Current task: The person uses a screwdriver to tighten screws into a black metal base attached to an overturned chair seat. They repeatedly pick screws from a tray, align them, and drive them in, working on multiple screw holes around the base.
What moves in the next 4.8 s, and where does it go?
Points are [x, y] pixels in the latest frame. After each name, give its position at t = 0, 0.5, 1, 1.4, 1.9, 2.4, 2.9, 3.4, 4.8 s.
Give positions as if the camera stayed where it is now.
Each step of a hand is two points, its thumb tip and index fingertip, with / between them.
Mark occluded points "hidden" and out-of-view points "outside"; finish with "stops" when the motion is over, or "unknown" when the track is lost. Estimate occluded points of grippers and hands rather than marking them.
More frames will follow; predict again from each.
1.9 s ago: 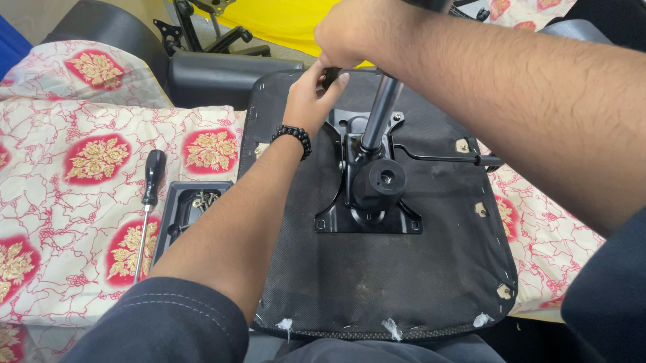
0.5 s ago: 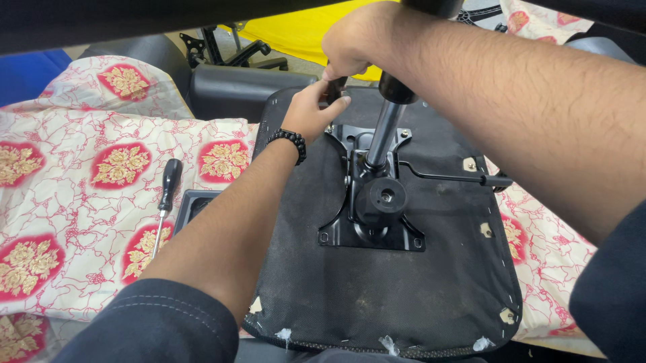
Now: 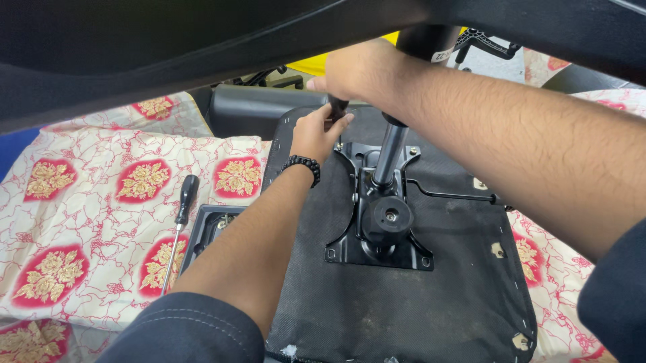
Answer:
black-handled screwdriver: [337, 107] [339, 114] [334, 110] [330, 107] [324, 117] [276, 221] [309, 231] stops
left hand: [351, 119]/[344, 112] [352, 125]/[342, 117] [351, 113]/[337, 105] [348, 114]/[334, 105] [345, 120]/[327, 111] [289, 213]/[283, 198] [305, 237]/[315, 225] stops
right hand: [313, 86]/[348, 81] [341, 116]/[350, 92] [349, 95]/[350, 85] [340, 98]/[323, 83] [323, 109]/[313, 98] [321, 125]/[325, 127] [333, 140]/[354, 134] [340, 141]/[354, 138] [357, 143]/[352, 135]

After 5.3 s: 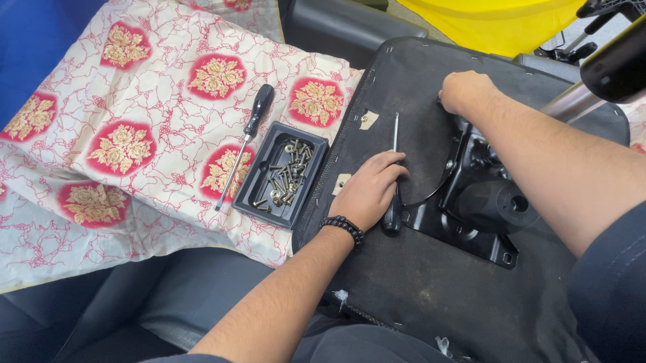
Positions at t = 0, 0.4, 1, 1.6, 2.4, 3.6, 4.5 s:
black-handled screwdriver: [394, 176] [393, 174] [389, 164] [423, 147] [439, 92] [505, 73] [498, 53]
left hand: [394, 182]/[403, 174] [394, 180]/[402, 171] [400, 162]/[397, 132] [427, 112]/[438, 108] [417, 77]/[412, 66] [434, 98]/[433, 94] [451, 90]/[445, 87]
right hand: [441, 94]/[456, 95] [444, 99]/[449, 92] [441, 113]/[440, 99] [524, 159]/[506, 154] [540, 123]/[533, 99] [568, 54]/[569, 48] [518, 31]/[518, 31]

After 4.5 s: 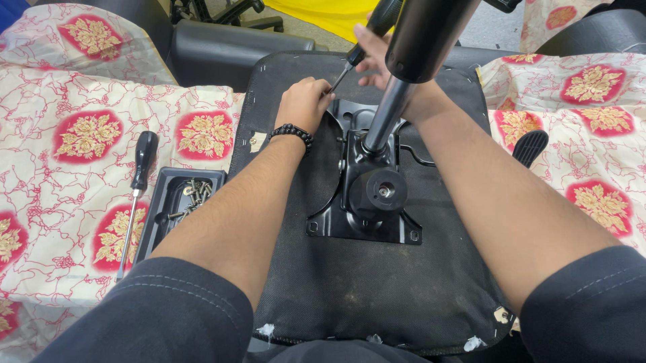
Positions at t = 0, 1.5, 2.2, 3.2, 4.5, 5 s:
black-handled screwdriver: [356, 54] [337, 58] [331, 50] [340, 51] [342, 51] [333, 49]
left hand: [333, 95]/[328, 93] [331, 92]/[330, 84] [333, 88]/[330, 87] [331, 85]/[332, 83] [339, 86]/[330, 79] [337, 83]/[326, 80]
right hand: [357, 35]/[363, 33] [328, 57]/[323, 52] [320, 51]/[317, 50] [330, 59]/[328, 54] [333, 59]/[329, 52] [322, 59]/[322, 45]

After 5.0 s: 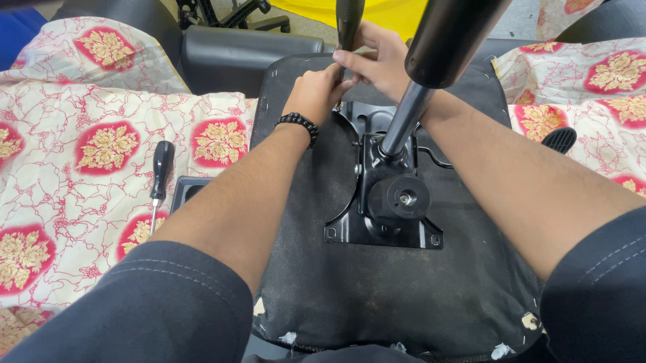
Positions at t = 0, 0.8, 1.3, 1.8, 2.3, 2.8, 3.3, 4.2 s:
left hand: [350, 82]/[339, 80] [354, 85]/[346, 87] [352, 83]/[343, 81] [352, 85]/[342, 83] [353, 79]/[341, 87] [323, 51]/[332, 31] [353, 46]/[343, 31] [359, 46]/[340, 23]
right hand: [336, 59]/[334, 45] [351, 55]/[345, 46] [335, 60]/[334, 41] [332, 55]/[332, 60] [331, 52]/[337, 33] [336, 55]/[332, 50] [342, 54]/[332, 54] [342, 62]/[337, 61]

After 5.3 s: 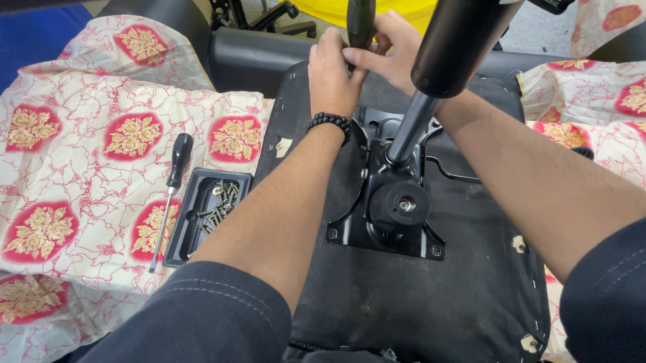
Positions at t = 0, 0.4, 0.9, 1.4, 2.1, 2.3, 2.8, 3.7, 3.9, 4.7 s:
black-handled screwdriver: [358, 50] [374, 49] [381, 50] [365, 52] [349, 55] [359, 58] [368, 53] [353, 58] stops
left hand: [364, 60]/[344, 46] [373, 66]/[364, 40] [379, 68]/[362, 60] [367, 86]/[364, 78] [360, 83]/[350, 75] [362, 83]/[352, 79] [365, 91]/[355, 92] [361, 92]/[356, 91] [362, 92]/[354, 95] [366, 89]/[352, 92]
right hand: [349, 55]/[360, 41] [362, 48]/[373, 39] [363, 57]/[371, 35] [358, 62]/[360, 41] [346, 70]/[340, 57] [335, 72]/[347, 58] [351, 65]/[364, 61] [345, 75]/[360, 73] [342, 72]/[361, 70] [342, 60]/[340, 69]

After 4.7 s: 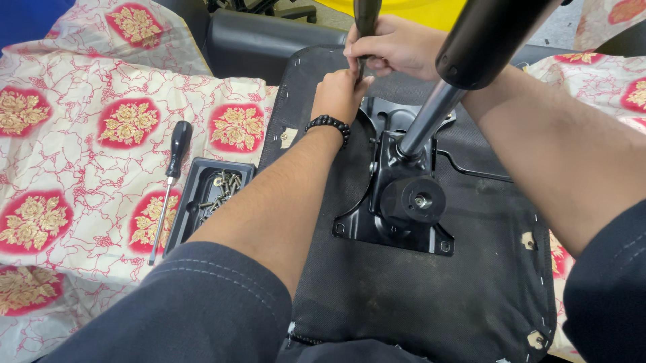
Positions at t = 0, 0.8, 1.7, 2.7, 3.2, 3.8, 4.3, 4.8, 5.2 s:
black-handled screwdriver: [363, 48] [361, 46] [373, 39] [359, 40] [370, 45] [362, 43] [360, 44] [322, 111] [329, 140]
left hand: [372, 80]/[357, 82] [363, 83]/[354, 86] [373, 83]/[367, 82] [366, 78]/[354, 81] [362, 86]/[361, 84] [363, 87]/[352, 80] [367, 76]/[358, 73] [331, 135]/[321, 148] [331, 163]/[321, 169]
right hand: [351, 49]/[349, 59] [353, 40]/[346, 40] [358, 56]/[370, 57] [354, 58]/[360, 41] [369, 55]/[358, 44] [366, 54]/[355, 45] [364, 55]/[358, 39] [356, 98]/[372, 100] [359, 108]/[362, 100]

